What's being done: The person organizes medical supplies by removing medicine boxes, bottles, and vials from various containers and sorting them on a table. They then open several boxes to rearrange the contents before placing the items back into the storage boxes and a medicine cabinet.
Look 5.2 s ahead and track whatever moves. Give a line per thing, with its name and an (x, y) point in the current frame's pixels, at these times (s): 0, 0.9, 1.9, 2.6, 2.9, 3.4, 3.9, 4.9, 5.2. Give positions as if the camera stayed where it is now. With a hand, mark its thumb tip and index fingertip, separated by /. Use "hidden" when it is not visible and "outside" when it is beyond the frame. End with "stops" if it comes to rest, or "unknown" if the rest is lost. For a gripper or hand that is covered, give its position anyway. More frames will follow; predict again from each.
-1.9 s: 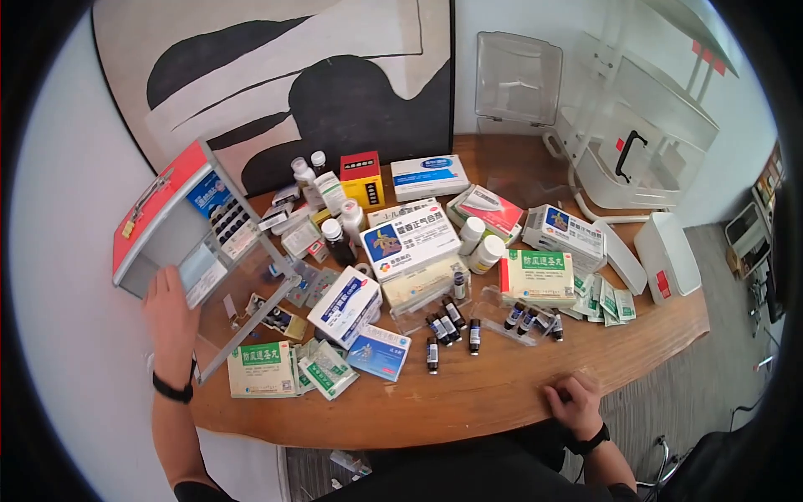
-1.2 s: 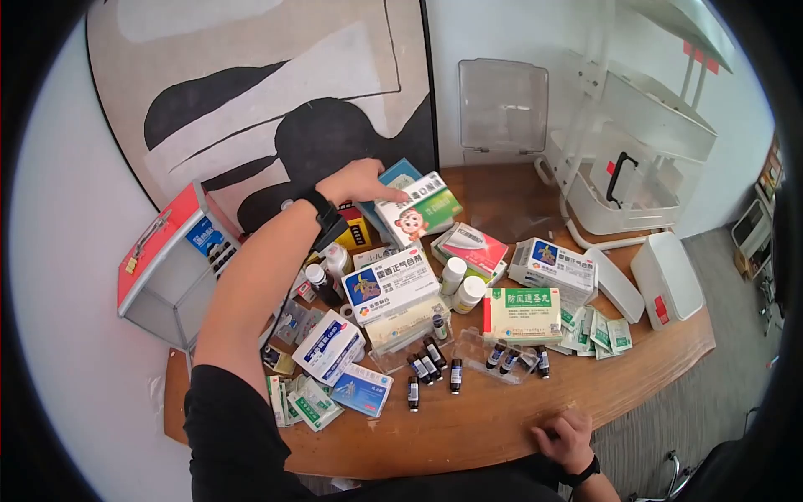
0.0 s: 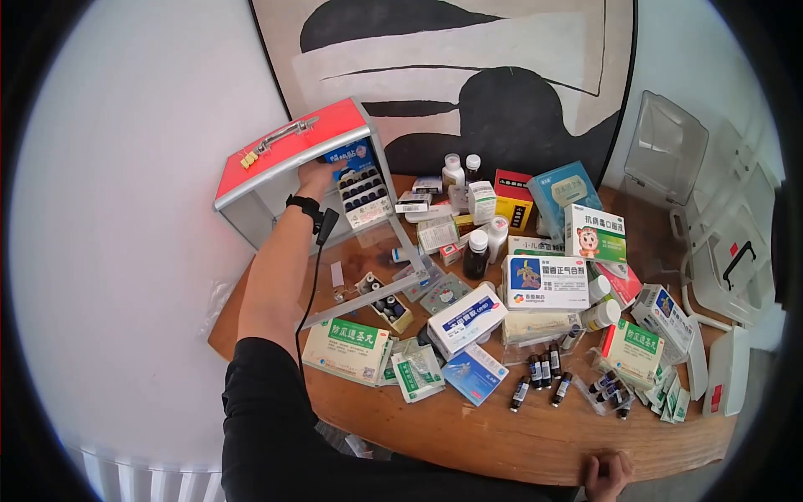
bunch of blue fever patch boxes: (351, 158) (351, 158) (351, 158) (351, 158) (348, 160) (339, 164) (308, 183) (365, 212) (433, 211)
left hand: (346, 162)/(331, 149) (370, 216)/(354, 174) (356, 224)/(350, 182) (342, 166)/(330, 140) (340, 163)/(328, 137) (324, 152)/(312, 134) (292, 179)/(272, 166) (341, 236)/(327, 176) (428, 187)/(418, 146)

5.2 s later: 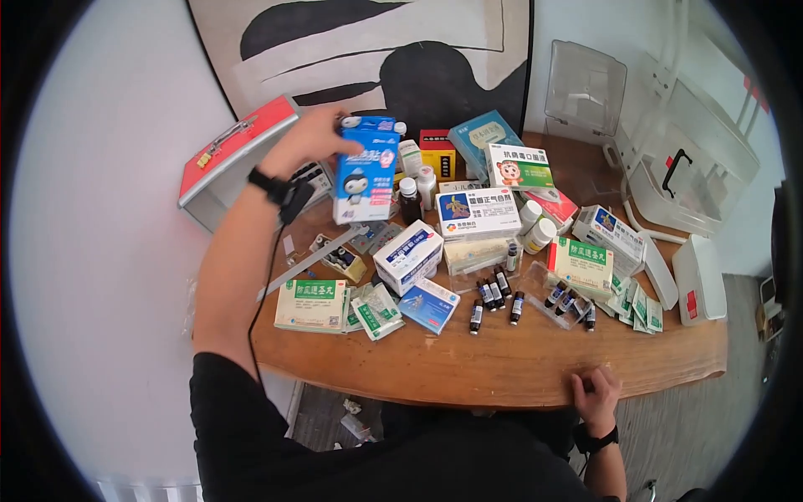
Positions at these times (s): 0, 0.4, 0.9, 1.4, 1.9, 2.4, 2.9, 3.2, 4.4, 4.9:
pair of open cartons of blue-capped vials: (302, 170) (302, 170) (308, 169) (305, 167) (280, 186) (418, 258) (664, 252) (685, 282) (658, 263) (646, 249)
open carton of blue-capped vials: (310, 187) (310, 187) (314, 186) (308, 181) (288, 206) (426, 309) (666, 281) (683, 305) (666, 281) (656, 279)
left hand: (356, 148)/(345, 119) (285, 200)/(269, 173) (310, 193)/(297, 156) (307, 192)/(298, 150) (282, 215)/(283, 156) (388, 329)/(436, 220) (658, 297)/(680, 242) (678, 317)/(692, 273) (649, 294)/(668, 244) (548, 388)/(547, 376)
right hand: (575, 378)/(584, 386) (573, 379)/(584, 385) (578, 375)/(584, 378) (576, 378)/(585, 383) (570, 377)/(583, 383) (571, 378)/(585, 384) (579, 381)/(593, 385) (581, 385)/(594, 386) (580, 386)/(589, 383) (660, 305)/(682, 283)

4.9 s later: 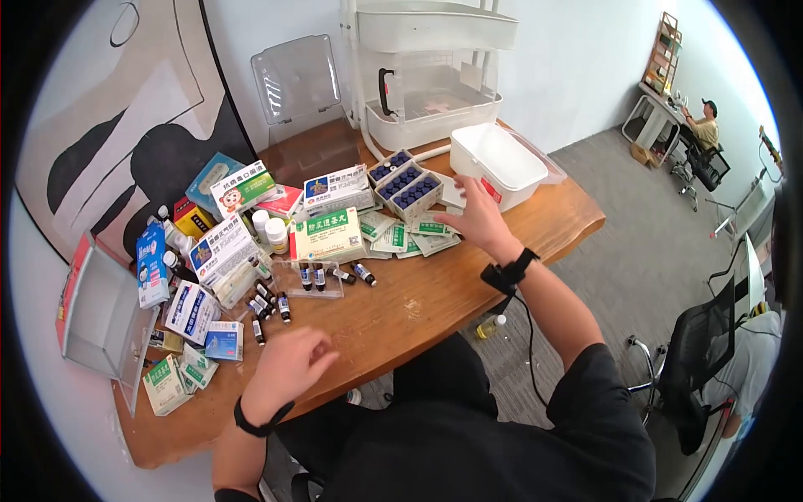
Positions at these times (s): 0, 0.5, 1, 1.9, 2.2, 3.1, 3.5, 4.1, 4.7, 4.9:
open carton of blue-capped vials: (417, 197) (421, 201) (464, 163) (447, 178) (447, 183) stops
left hand: (335, 360)/(325, 350) (311, 376)/(298, 364) (313, 377)/(301, 364) (314, 380)/(301, 365) (315, 380)/(302, 368) (315, 445)/(306, 441) (308, 482)/(312, 495) (297, 492)/outside (304, 494)/(312, 497) (292, 485)/(303, 491)
right hand: (438, 216)/(454, 181) (429, 211)/(437, 183) (470, 171)/(481, 151) (449, 174)/(452, 152) (443, 176)/(448, 152) (492, 317)/(498, 313) (503, 417)/(508, 426) (489, 420)/(492, 423) (491, 405)/(496, 412) (499, 410)/(502, 413)

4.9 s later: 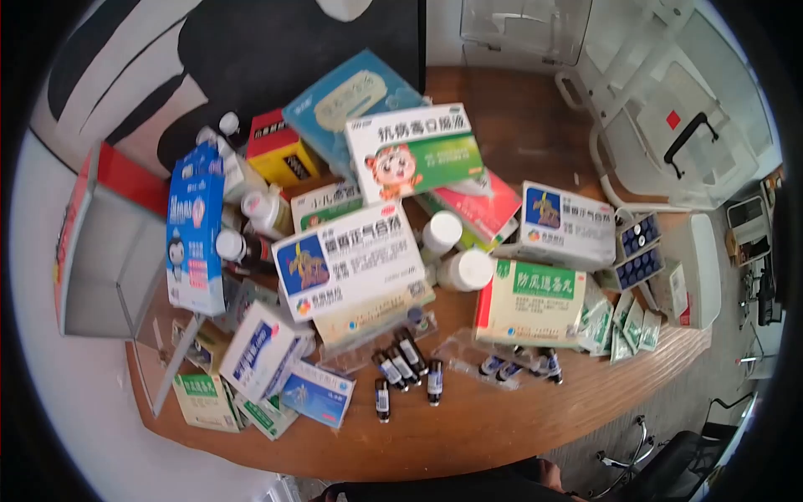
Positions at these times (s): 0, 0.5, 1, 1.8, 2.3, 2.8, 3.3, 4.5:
left hand: (326, 486)/(333, 488) (327, 469)/(320, 468) (364, 438)/(363, 421) (380, 424)/(384, 411) (378, 439)/(382, 428) (378, 448)/(384, 437) outside unknown
right hand: (539, 463)/(537, 463) (536, 440)/(530, 442) (501, 431)/(502, 409) (499, 410)/(495, 389) (494, 429)/(491, 409) (500, 435)/(497, 416) outside/(515, 490) (499, 449)/(517, 454)

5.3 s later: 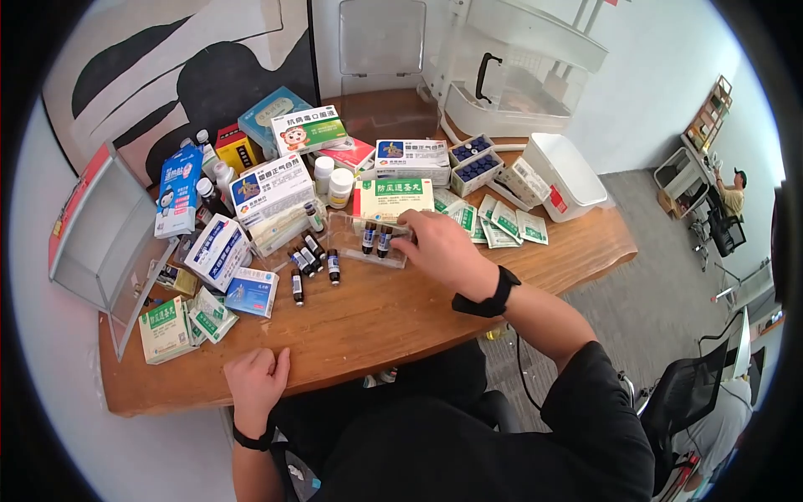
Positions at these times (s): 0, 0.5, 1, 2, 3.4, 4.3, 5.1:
clear plastic vial tray: (369, 240) (380, 243) (392, 291) (372, 305) stops
thin clear packet of straws: hidden hidden (394, 312) (377, 319) (377, 319) (380, 319) (373, 312)
right hand: (399, 241)/(407, 224) (410, 238)/(412, 226) (422, 283)/(424, 263) (436, 296)/(442, 277) (450, 312)/(461, 307) (429, 289)/(431, 281) (423, 300)/(424, 295)

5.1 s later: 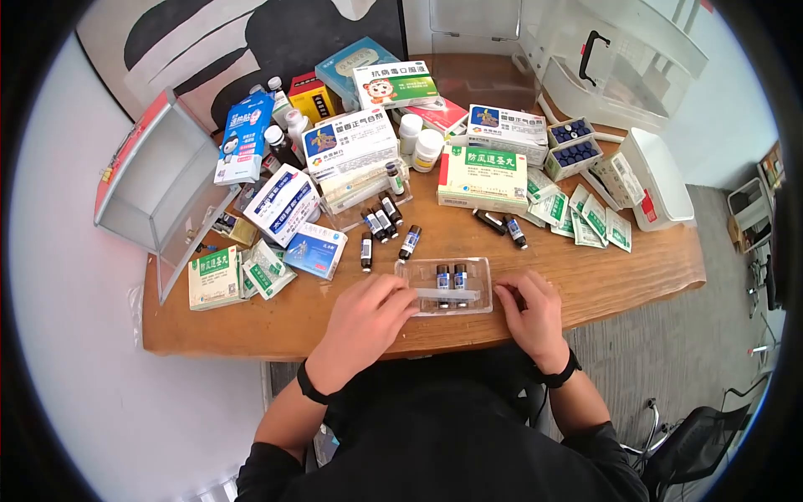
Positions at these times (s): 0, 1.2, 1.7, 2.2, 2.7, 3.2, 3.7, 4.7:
thin clear packet of straws: (445, 295) (481, 262) (474, 281) (436, 287) (426, 288) stops
small dark vial with blue label: (516, 232) (516, 232) (516, 232) (516, 232) (516, 232) (516, 232) (509, 229) (471, 284)
left hand: (412, 309)/(409, 299) (398, 319)/(399, 307) (394, 321)/(396, 309) (385, 321)/(393, 309) (384, 320)/(393, 309) (388, 319)/(395, 309) stops
right hand: (499, 289)/(502, 284) (507, 282)/(511, 272) (503, 272)/(507, 269) (470, 281)/(478, 276) (467, 284)/(471, 278) (463, 294)/(458, 279) (512, 242)/(522, 227) (479, 284)/(487, 269)

